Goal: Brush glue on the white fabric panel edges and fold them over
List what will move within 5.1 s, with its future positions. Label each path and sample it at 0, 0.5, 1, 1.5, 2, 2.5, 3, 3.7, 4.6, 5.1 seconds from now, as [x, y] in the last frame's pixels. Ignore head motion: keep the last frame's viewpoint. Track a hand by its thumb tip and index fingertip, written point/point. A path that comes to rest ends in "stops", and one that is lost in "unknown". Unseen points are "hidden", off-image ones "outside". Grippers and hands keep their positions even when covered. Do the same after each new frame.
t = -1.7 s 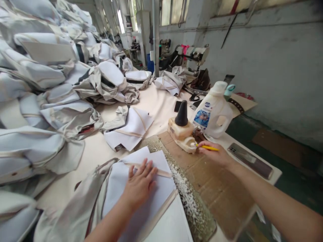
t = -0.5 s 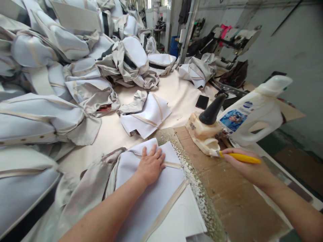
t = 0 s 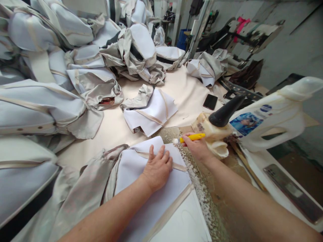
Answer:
yellow-handled glue brush: [191, 138] [199, 154] [199, 151] [204, 166] [209, 187] [209, 171] [217, 191] [229, 234] [255, 233] [258, 211]
white fabric bag with gray lining: [141, 195] [141, 196] [141, 200] [140, 203] [139, 202] [140, 204] [140, 204] [140, 204] [139, 202] [142, 204]
left hand: [171, 166]/[172, 161] [173, 172]/[177, 164] [174, 176]/[178, 168] outside/[190, 237] outside/[186, 234] outside/[185, 234] outside/[186, 234] outside/[186, 234] outside/[152, 240] unknown
right hand: [183, 136]/[182, 140] [191, 153]/[191, 158] [189, 150]/[189, 154] [196, 166]/[196, 171] [200, 184]/[202, 190] [199, 166]/[197, 170] [207, 187]/[205, 192] [218, 226]/[216, 232] [236, 223]/[232, 225] unknown

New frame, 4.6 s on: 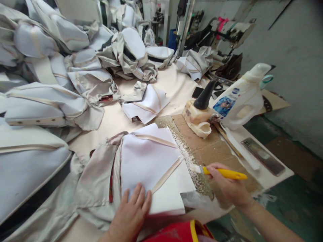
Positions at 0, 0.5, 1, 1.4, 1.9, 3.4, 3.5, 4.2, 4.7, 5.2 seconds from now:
yellow-handled glue brush: [221, 173] [223, 158] [225, 145] [176, 125] [180, 129] [189, 144] [190, 148] [196, 156] [201, 169] [199, 162]
white fabric bag with gray lining: [140, 171] [143, 170] [148, 167] [144, 160] [141, 159] [145, 166] [144, 168] [143, 170] [142, 173] [143, 176]

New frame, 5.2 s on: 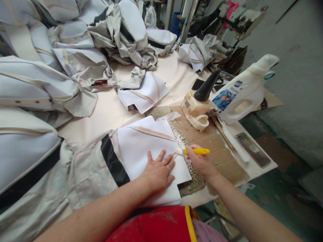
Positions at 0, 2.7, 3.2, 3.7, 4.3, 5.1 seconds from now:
yellow-handled glue brush: [194, 152] [157, 115] [135, 77] [179, 109] [185, 144] [181, 142]
white fabric bag with gray lining: [137, 164] hidden outside [29, 147] stops
white fabric bag with gray lining: [142, 91] [142, 91] [132, 78] [148, 127] [150, 156] [141, 153]
right hand: [188, 146]/[188, 153] [150, 122]/[151, 115] [136, 80]/[132, 80] [170, 115]/[172, 111] [178, 144]/[178, 139] [175, 143]/[174, 138]

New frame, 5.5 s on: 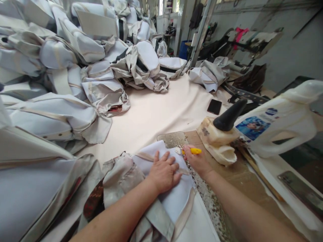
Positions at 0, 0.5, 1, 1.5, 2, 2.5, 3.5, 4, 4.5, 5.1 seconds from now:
yellow-handled glue brush: [190, 151] [181, 138] [186, 142] [198, 162] [205, 171] [205, 174] [215, 190] [217, 195] outside outside
white fabric bag with gray lining: [156, 198] [158, 198] [158, 199] [159, 202] [157, 206] [156, 207] [155, 206] [154, 205] [153, 202] [153, 200]
left hand: [182, 175]/[180, 169] [181, 177]/[179, 169] [181, 177]/[178, 170] [181, 177]/[179, 168] [181, 177]/[179, 166] [196, 226]/[190, 197] [192, 222]/[189, 196] [193, 222]/[189, 196] unknown
right hand: [185, 148]/[183, 155] [179, 136]/[178, 143] [182, 142]/[182, 150] [189, 157]/[191, 167] [195, 166]/[195, 175] [199, 168]/[200, 178] [205, 185]/[205, 196] [208, 190]/[210, 202] [225, 227]/outside outside

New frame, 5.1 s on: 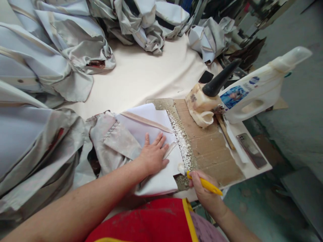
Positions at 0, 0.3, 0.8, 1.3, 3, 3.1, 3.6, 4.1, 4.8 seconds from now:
yellow-handled glue brush: [201, 182] [219, 180] [215, 190] [195, 137] [217, 130] [213, 124] [173, 96] [168, 94] [173, 103]
white fabric bag with gray lining: [137, 149] [137, 149] [137, 152] [140, 153] [138, 135] [141, 133] [140, 132] [139, 130] [139, 133]
left hand: [169, 161]/[168, 146] [169, 161]/[169, 146] [169, 161]/[169, 146] [169, 161]/[169, 145] [154, 173]/[149, 174] [160, 142]/[158, 140] [162, 121]/[159, 112] stops
right hand: [193, 174]/[190, 182] [205, 170]/[200, 174] [198, 184]/[199, 193] [184, 134]/[184, 142] [215, 123]/[214, 127] [208, 117]/[209, 123] [167, 93]/[166, 96] [162, 93]/[165, 97] [167, 103]/[169, 107]

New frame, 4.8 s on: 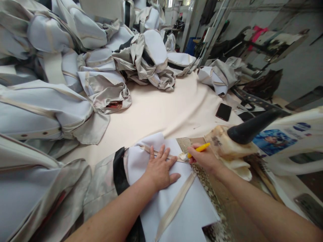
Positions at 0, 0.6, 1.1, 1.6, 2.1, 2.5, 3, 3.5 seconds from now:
yellow-handled glue brush: [196, 151] [205, 167] [204, 154] [213, 180] [213, 172] [215, 172] [234, 210] [243, 241]
left hand: [181, 176]/[177, 158] [180, 175]/[177, 157] [197, 202]/[187, 177] [196, 203]/[187, 177] [196, 203]/[187, 176] [195, 202]/[187, 177] [197, 205]/[189, 178] [196, 205]/[192, 199]
right hand: [187, 150]/[190, 155] [197, 161]/[200, 170] [193, 151]/[194, 158] [203, 176]/[209, 188] [202, 165]/[205, 175] [204, 166]/[207, 177] [222, 200]/[231, 219] [225, 234]/[223, 239]

